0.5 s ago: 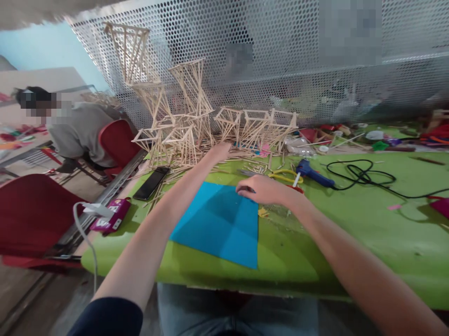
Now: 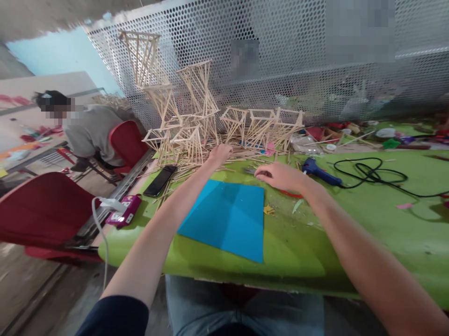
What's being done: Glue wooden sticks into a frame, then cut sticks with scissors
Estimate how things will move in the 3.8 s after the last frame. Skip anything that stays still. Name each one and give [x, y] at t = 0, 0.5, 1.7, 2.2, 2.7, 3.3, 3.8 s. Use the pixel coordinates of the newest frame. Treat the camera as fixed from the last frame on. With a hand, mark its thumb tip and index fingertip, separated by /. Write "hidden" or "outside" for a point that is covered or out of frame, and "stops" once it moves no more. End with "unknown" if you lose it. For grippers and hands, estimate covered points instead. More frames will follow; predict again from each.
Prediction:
right hand: [257, 178]/[255, 178] [259, 173]/[257, 174] [258, 175]/[256, 177] [257, 176]/[255, 178] [257, 177]/[255, 178] [267, 170]/[265, 169] [272, 168]/[271, 168]

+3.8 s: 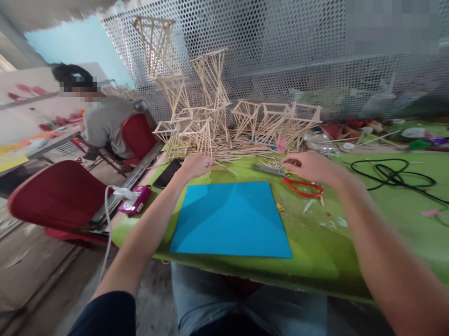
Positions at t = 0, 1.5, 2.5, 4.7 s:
scissors with orange and yellow handles: [290, 179] [289, 177] [261, 177] hidden
short wooden stick: hidden [228, 175] [232, 162] [233, 166]
left hand: [209, 167]/[208, 167] [228, 166]/[231, 169] [235, 159]/[238, 163] [235, 163]/[241, 170]
right hand: [284, 165]/[282, 165] [299, 184]/[296, 176] [249, 181]/[261, 184] unknown

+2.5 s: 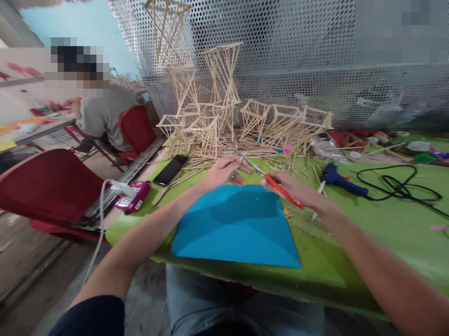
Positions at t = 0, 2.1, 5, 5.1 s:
scissors with orange and yellow handles: [271, 181] hidden hidden [256, 192]
short wooden stick: [241, 163] [241, 168] [248, 176] [247, 174]
left hand: [245, 161]/[247, 165] [245, 165]/[249, 173] [249, 173]/[250, 182] [248, 171]/[249, 180]

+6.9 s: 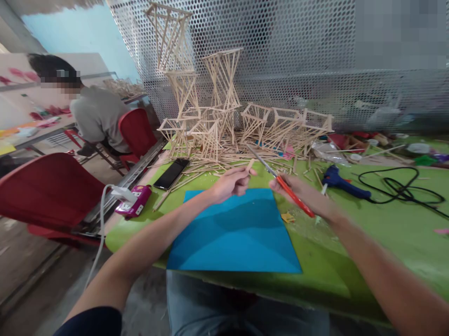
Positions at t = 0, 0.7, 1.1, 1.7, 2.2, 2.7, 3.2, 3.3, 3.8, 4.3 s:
scissors with orange and yellow handles: [282, 176] [277, 186] [276, 187] [276, 190] [277, 189] [278, 194] [283, 201] [281, 199] [278, 199] [285, 189]
short wooden stick: [250, 166] [249, 169] [250, 170] [249, 172] [250, 178] [250, 181] [255, 185] [254, 184] [252, 183] [248, 176]
left hand: [253, 172]/[254, 177] [254, 168]/[255, 178] [254, 170]/[255, 180] [251, 169]/[253, 178] [252, 176]/[251, 181] [253, 178]/[252, 183] [258, 181]/[256, 187] [258, 180]/[256, 186] [255, 180]/[253, 186] [252, 172]/[249, 182]

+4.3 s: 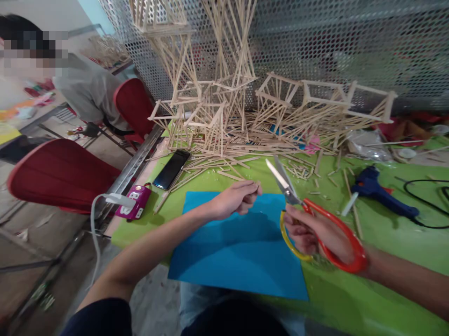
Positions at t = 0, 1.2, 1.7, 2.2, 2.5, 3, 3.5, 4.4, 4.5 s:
scissors with orange and yellow handles: [303, 207] [290, 211] [299, 203] [311, 193] [319, 186] [311, 199] stops
short wooden stick: [257, 188] hidden [273, 203] [273, 196] [273, 191] [270, 197] [265, 212] [264, 226] [264, 224]
short wooden stick: [230, 175] [230, 175] [230, 175] [237, 178] [241, 180] [264, 183] [275, 203] [271, 216] [272, 214]
left hand: [263, 183]/[258, 195] [275, 214]/[274, 216] [269, 204]/[272, 206] [245, 184]/[247, 184] [237, 178]/[236, 175] [262, 188]/[261, 186] [273, 209]/[274, 209] [277, 217]/[276, 215] [277, 215]/[277, 214]
right hand: [283, 205]/[298, 226] [285, 217]/[286, 211] unknown

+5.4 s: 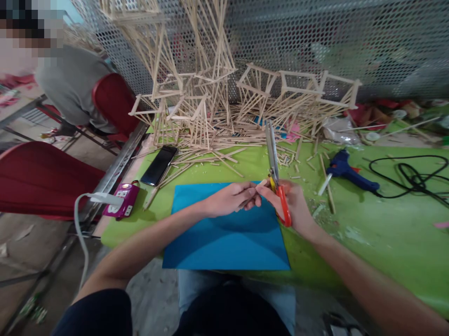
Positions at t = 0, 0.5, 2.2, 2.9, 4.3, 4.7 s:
scissors with orange and yellow handles: [278, 182] [280, 182] [296, 186] [288, 200] [280, 198] [281, 198]
short wooden stick: [258, 188] [252, 195] [252, 175] [253, 179] [249, 180] [250, 180]
short wooden stick: [261, 185] [258, 189] [252, 172] [253, 177] [247, 179] [248, 179]
left hand: [261, 188]/[259, 204] [265, 192]/[264, 199] [253, 178]/[258, 184] [256, 182]/[260, 187] stops
right hand: [255, 187]/[259, 193] [258, 186]/[262, 194] [283, 201]/[295, 208] [272, 209]/[293, 217] [261, 203]/[287, 213] [263, 204]/[286, 212]

